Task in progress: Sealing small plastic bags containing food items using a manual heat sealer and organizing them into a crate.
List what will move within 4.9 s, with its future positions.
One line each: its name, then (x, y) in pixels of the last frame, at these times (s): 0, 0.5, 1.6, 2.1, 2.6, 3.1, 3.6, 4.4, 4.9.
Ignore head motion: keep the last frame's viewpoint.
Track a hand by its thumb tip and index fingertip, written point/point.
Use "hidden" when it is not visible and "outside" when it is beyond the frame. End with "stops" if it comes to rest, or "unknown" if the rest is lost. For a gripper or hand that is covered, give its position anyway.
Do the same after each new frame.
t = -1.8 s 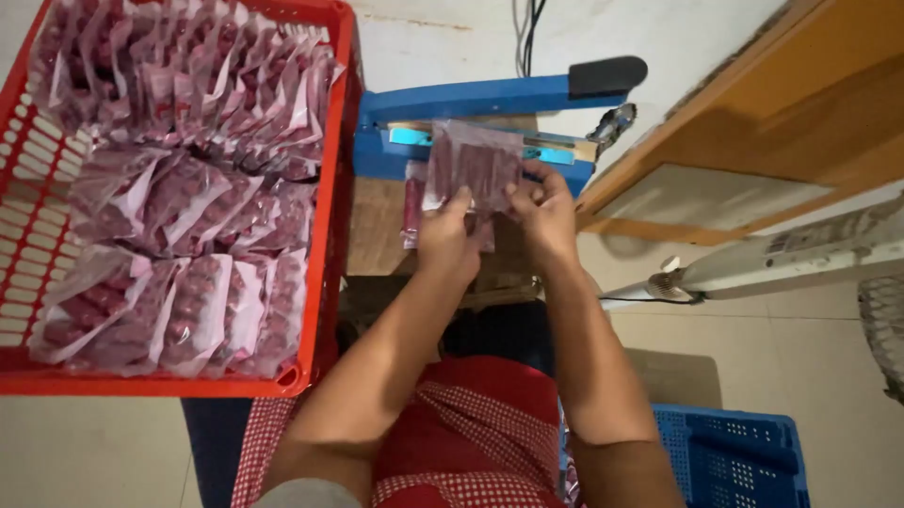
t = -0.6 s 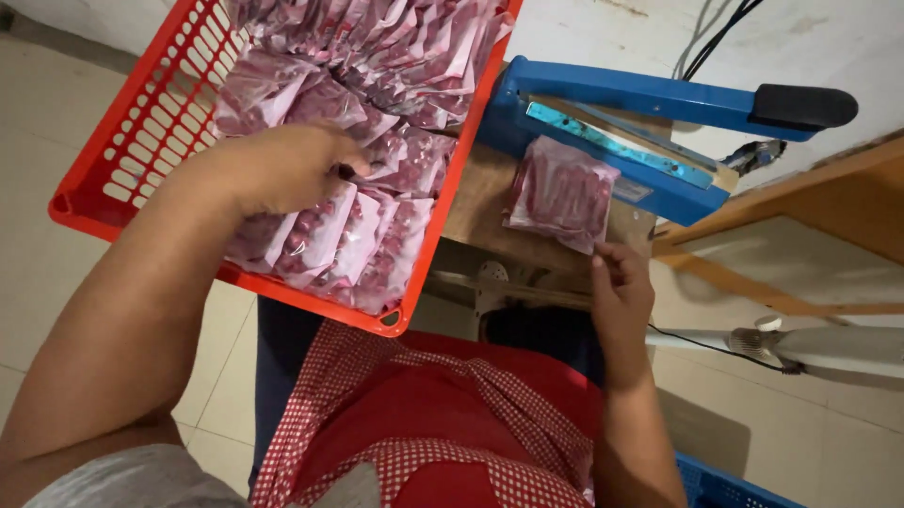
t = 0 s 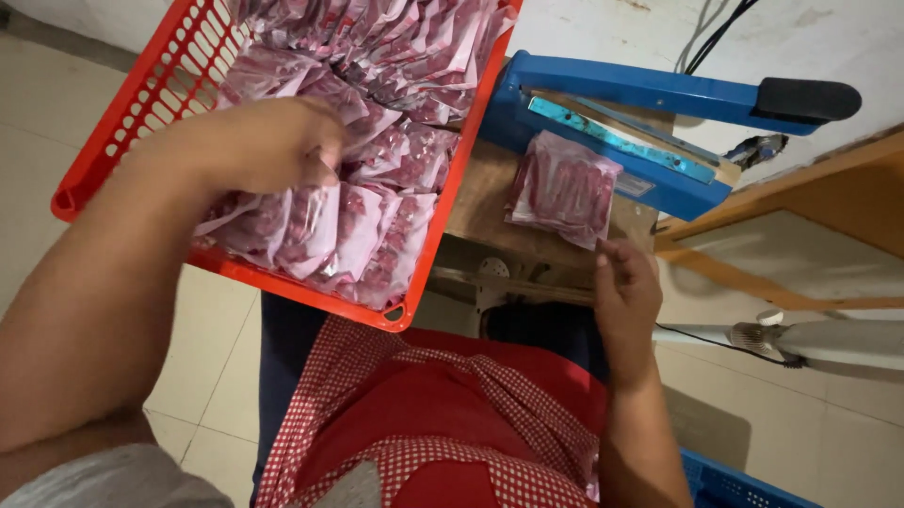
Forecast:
pink plastic bag of sausages: (307, 226) (599, 164) (820, 184) (679, 187) (641, 163) (649, 161) (642, 169) stops
blue heat sealer arm with black grip: (688, 92) (688, 92) (688, 92) (688, 92) (688, 92) (688, 92) (655, 108) (641, 115) (650, 115)
left hand: (332, 188)/(322, 180) (592, 52)/(568, 56) (757, 211)/(771, 165) (665, 181)/(657, 181) (634, 157)/(616, 156) (638, 159)/(627, 155) (635, 164)/(624, 161) (622, 183)/(592, 157) (626, 185)/(611, 155)
right hand: (606, 255)/(607, 244) (582, 208)/(603, 115) outside (769, 158)/(743, 175) (713, 144)/(712, 148) outside (775, 91)/(819, 55) (762, 121)/(766, 82) (781, 90)/(796, 79)

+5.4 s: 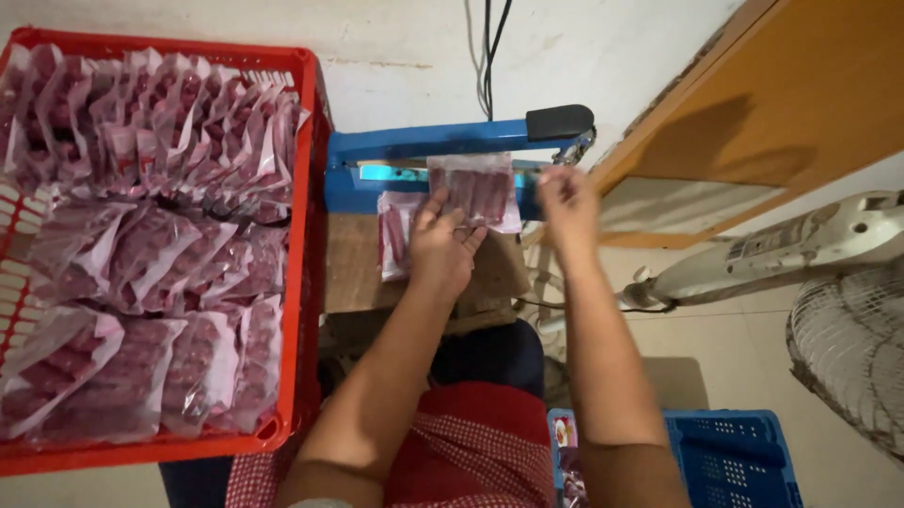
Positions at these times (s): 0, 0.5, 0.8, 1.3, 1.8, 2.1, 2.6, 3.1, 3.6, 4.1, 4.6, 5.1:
pink plastic bag of sausages: (473, 192) (418, 223) (414, 224) stops
pink plastic bag of sausages: (199, 371) (199, 371) (199, 371) (199, 371) (199, 371) (199, 371) (210, 381) (267, 276) (493, 197) (544, 191) (493, 205) (479, 187)
left hand: (463, 211)/(445, 189) (450, 274)/(423, 229) (413, 396)/(416, 359) (238, 269)/(254, 227) (256, 284)/(263, 262) (213, 354)/(235, 318) (219, 355)/(223, 339) (219, 227)/(214, 231) (439, 93)/(408, 141) (524, 219)/(516, 185) (478, 206)/(475, 211) (472, 197)/(461, 197)
right hand: (545, 176)/(545, 175) (452, 229)/(465, 222) (451, 233)/(447, 217) (441, 254)/(442, 234) (440, 274)/(439, 256) (428, 282)/(427, 265) (426, 292)/(423, 276) (375, 346)/(376, 235) (535, 169)/(512, 180) (587, 133)/(576, 156) (529, 174)/(527, 182) (513, 166)/(521, 152)

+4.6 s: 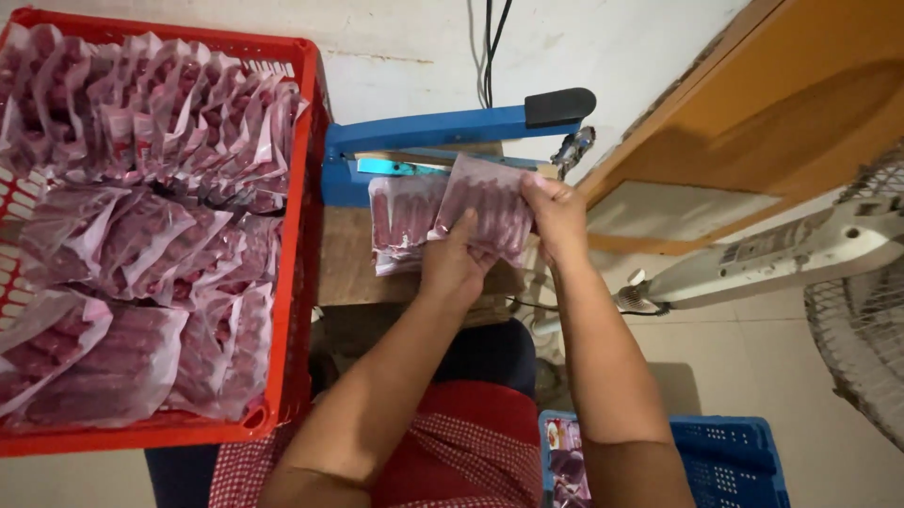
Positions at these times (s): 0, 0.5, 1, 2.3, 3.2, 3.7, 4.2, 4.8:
pink plastic bag of sausages: (489, 207) (475, 189) (467, 187) (504, 232) (533, 267) (526, 238) (502, 222) (486, 206)
left hand: (473, 209)/(470, 214) (468, 199)/(457, 199) (455, 198)/(438, 197) (508, 252)/(487, 209) (500, 223)/(498, 223) (417, 216)/(443, 166) (479, 241)/(481, 232) (435, 198)/(433, 206)
right hand: (526, 177)/(523, 186) (510, 169)/(518, 155) (509, 163)/(518, 154) (510, 240)/(523, 219) (497, 287)/(513, 228) (520, 244)/(534, 204) (502, 220)/(518, 199) (488, 189)/(488, 178)

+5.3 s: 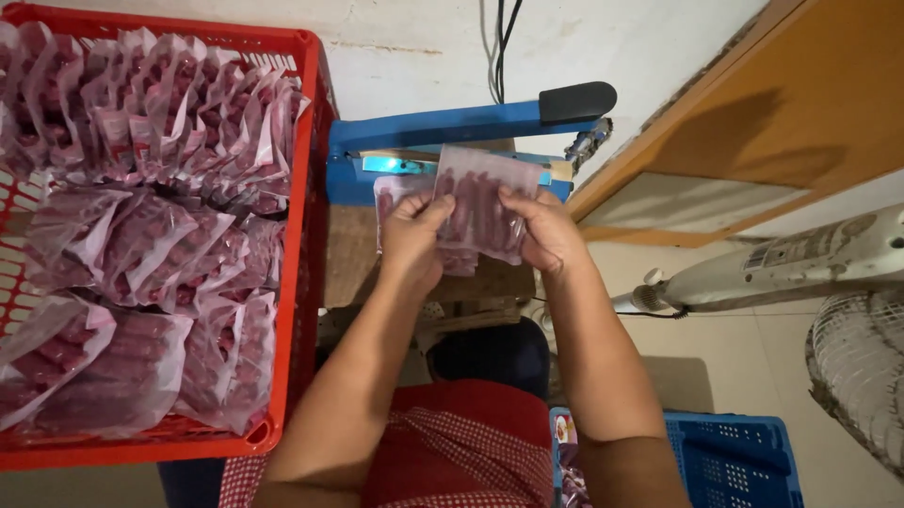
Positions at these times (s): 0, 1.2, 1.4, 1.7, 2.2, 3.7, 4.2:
pink plastic bag of sausages: (484, 202) (470, 181) (468, 182) (467, 183) (485, 199) (443, 187) (426, 178)
blue heat sealer arm with black grip: (475, 123) (475, 123) (475, 123) (475, 123) (475, 123) (459, 148) (458, 147)
left hand: (453, 193)/(438, 194) (443, 172)/(422, 160) (434, 176)/(420, 166) (436, 180)/(421, 171) (563, 65)/(544, 49) (595, 114)/(571, 128) (604, 117)/(578, 118)
right hand: (494, 189)/(498, 180) (491, 180)/(510, 173) (490, 183)/(509, 182) (491, 182)/(510, 181) (491, 184)/(509, 186) (484, 190)/(487, 195) (483, 200)/(484, 198)

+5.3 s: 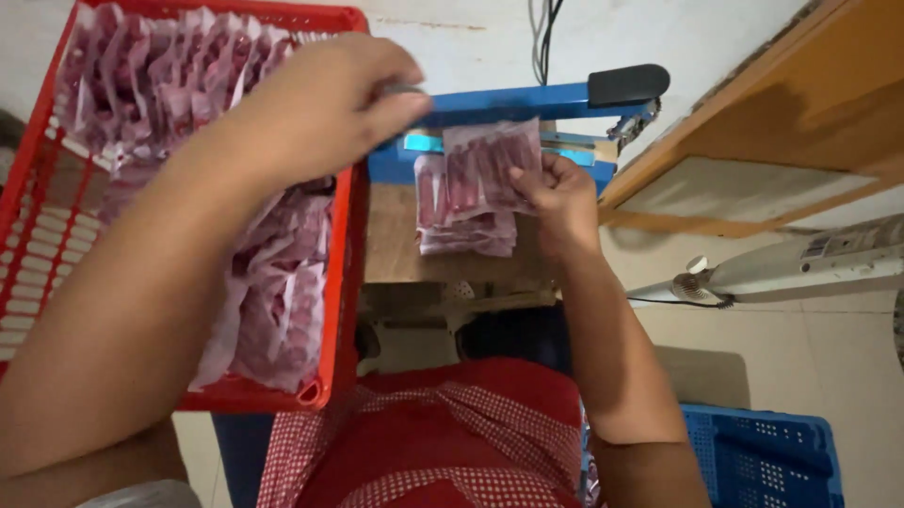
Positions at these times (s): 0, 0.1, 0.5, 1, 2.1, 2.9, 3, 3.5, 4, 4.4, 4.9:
pink plastic bag of sausages: (492, 169) (471, 172) (458, 203) (449, 193) (394, 197) stops
pink plastic bag of sausages: (116, 312) (116, 312) (116, 312) (116, 312) (116, 312) (119, 310) (86, 287) (346, 188) (577, 143) (619, 167) (614, 224)
left hand: (424, 103)/(420, 82) (374, 115)/(378, 101) (325, 261)/(333, 219) (177, 260)/(185, 233) (99, 241)/(103, 222) (95, 261)/(105, 273) (34, 241)/(37, 252) (296, 95)/(298, 129) (552, 174)/(533, 45) (634, 137)/(624, 114) (569, 156)/(568, 171)
right hand: (513, 170)/(518, 159) (505, 173)/(510, 163) (499, 205)/(510, 172) (425, 234)/(436, 175) (437, 209)/(460, 184) (480, 277)/(483, 254) (458, 283)/(459, 254) (345, 236)/(373, 162) (586, 167)/(576, 118) (686, 130)/(674, 127) (647, 238)/(639, 184)

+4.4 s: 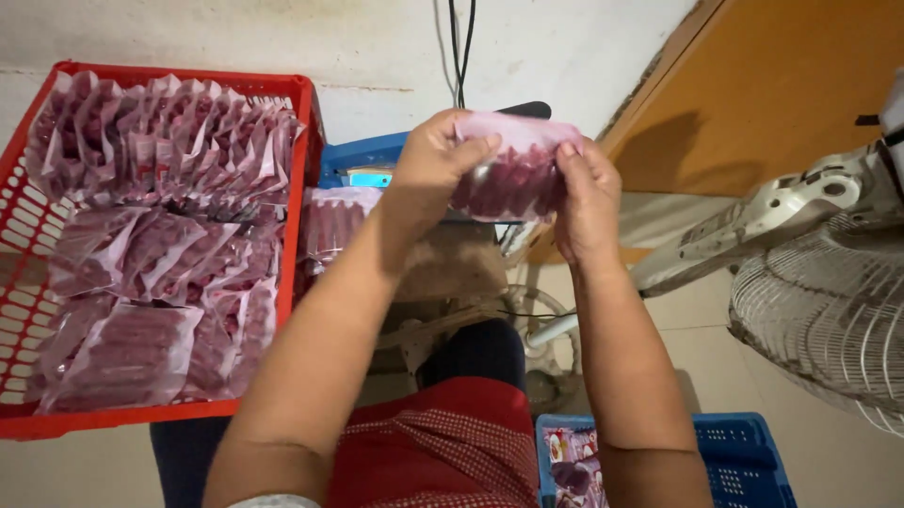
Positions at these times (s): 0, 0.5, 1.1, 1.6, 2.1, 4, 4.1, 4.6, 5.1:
pink plastic bag of sausages: (514, 168) (519, 213) (491, 220) (464, 196) (476, 220) (454, 202) (447, 218) (434, 233) (434, 234)
blue heat sealer arm with black grip: (417, 144) (417, 144) (417, 144) (417, 144) (434, 163) (455, 137) stops
left hand: (517, 142)/(509, 128) (480, 167)/(481, 178) (452, 196)/(440, 198) (543, 65)/(532, 54) (564, 131)/(536, 148) unknown
right hand: (562, 144)/(555, 143) (546, 223)/(538, 188) (494, 232)/(495, 219) (469, 202)/(458, 192) (466, 215)/(476, 212) (467, 215)/(463, 207) (463, 225)/(463, 213) (454, 255)/(460, 236) (450, 269)/(453, 253)

